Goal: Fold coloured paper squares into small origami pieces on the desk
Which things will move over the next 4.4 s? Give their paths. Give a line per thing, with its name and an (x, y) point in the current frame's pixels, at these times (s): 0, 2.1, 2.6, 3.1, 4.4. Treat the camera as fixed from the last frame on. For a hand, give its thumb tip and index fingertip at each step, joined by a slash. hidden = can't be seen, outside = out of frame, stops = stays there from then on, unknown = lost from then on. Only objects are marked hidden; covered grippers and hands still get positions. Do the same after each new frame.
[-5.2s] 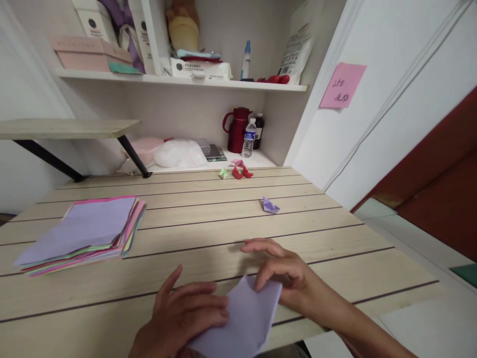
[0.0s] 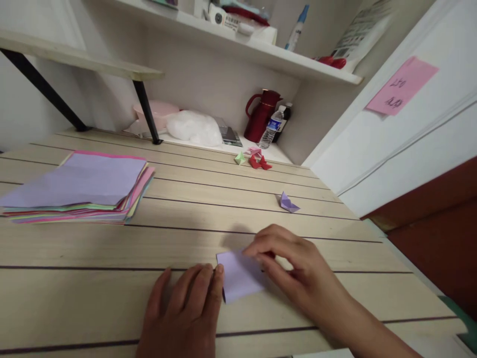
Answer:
lavender paper square: (240, 274) (229, 276) (230, 278) (232, 282) (239, 272)
right hand: (261, 253)/(247, 255) (228, 290)/(223, 270) (225, 299)/(221, 267) (235, 285)/(226, 272) outside/(258, 297)

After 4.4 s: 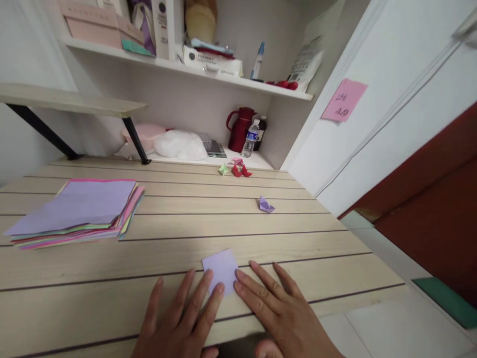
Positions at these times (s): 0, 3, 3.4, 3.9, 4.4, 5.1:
lavender paper square: (221, 271) (231, 214) (232, 211) (235, 213) (233, 217) (230, 218)
left hand: (201, 324)/(222, 293) (229, 239)/(229, 222) (226, 248)/(229, 226) (220, 243)/(229, 226) (204, 227)/(213, 216) (207, 221)/(214, 211)
right hand: outside/(236, 289) (247, 202)/(238, 197) (239, 253)/(232, 222) (246, 238)/(237, 226) (248, 210)/(242, 206) (238, 210)/(245, 211)

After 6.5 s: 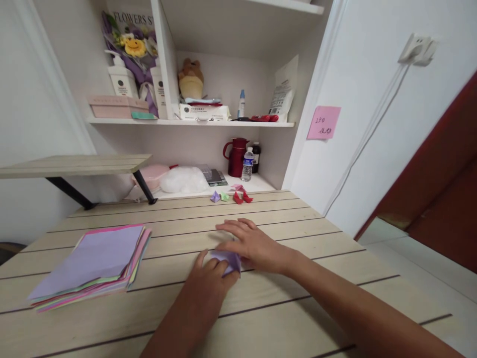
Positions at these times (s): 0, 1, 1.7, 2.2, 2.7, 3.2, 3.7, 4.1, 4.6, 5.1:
lavender paper square: (227, 262) (235, 322) (229, 334) (224, 333) (223, 336) (224, 335) (224, 335) stops
left hand: (224, 282)/(240, 278) outside/(259, 337) outside outside outside outside outside outside outside outside
right hand: (243, 255)/(223, 249) (255, 324)/(255, 336) (261, 337)/(254, 332) (239, 312)/(252, 310) (239, 318)/(251, 309) (246, 330)/(252, 324) (243, 318)/(252, 314) (246, 323)/(256, 316) stops

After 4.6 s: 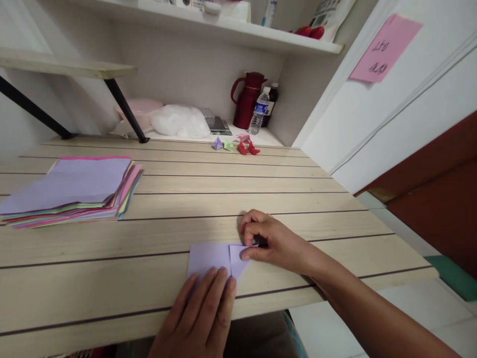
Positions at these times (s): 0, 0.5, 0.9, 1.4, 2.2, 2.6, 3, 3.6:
right hand: (242, 259)/(252, 251) (242, 257)/(252, 251) (241, 253)/(252, 250) (243, 253)/(253, 249) (241, 252)/(254, 253) (238, 248)/(252, 250) stops

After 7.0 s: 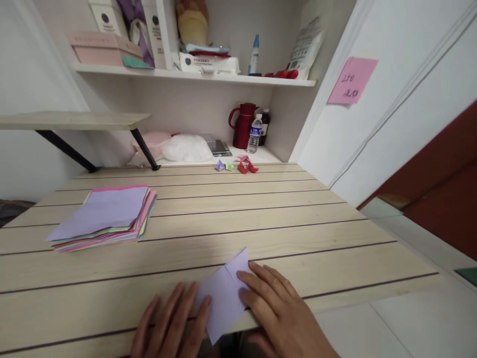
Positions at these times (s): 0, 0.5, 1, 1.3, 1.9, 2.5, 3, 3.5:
lavender paper square: (224, 293) (232, 296) (248, 259) (256, 279) (250, 287) (240, 276) (235, 275) (234, 277)
right hand: (249, 322)/(239, 298) (246, 323)/(252, 331) (241, 280)/(240, 272) (287, 297)/(287, 309) (279, 315)/(259, 292) (263, 279)/(261, 281) (247, 272)/(255, 265) (246, 274)/(258, 265)

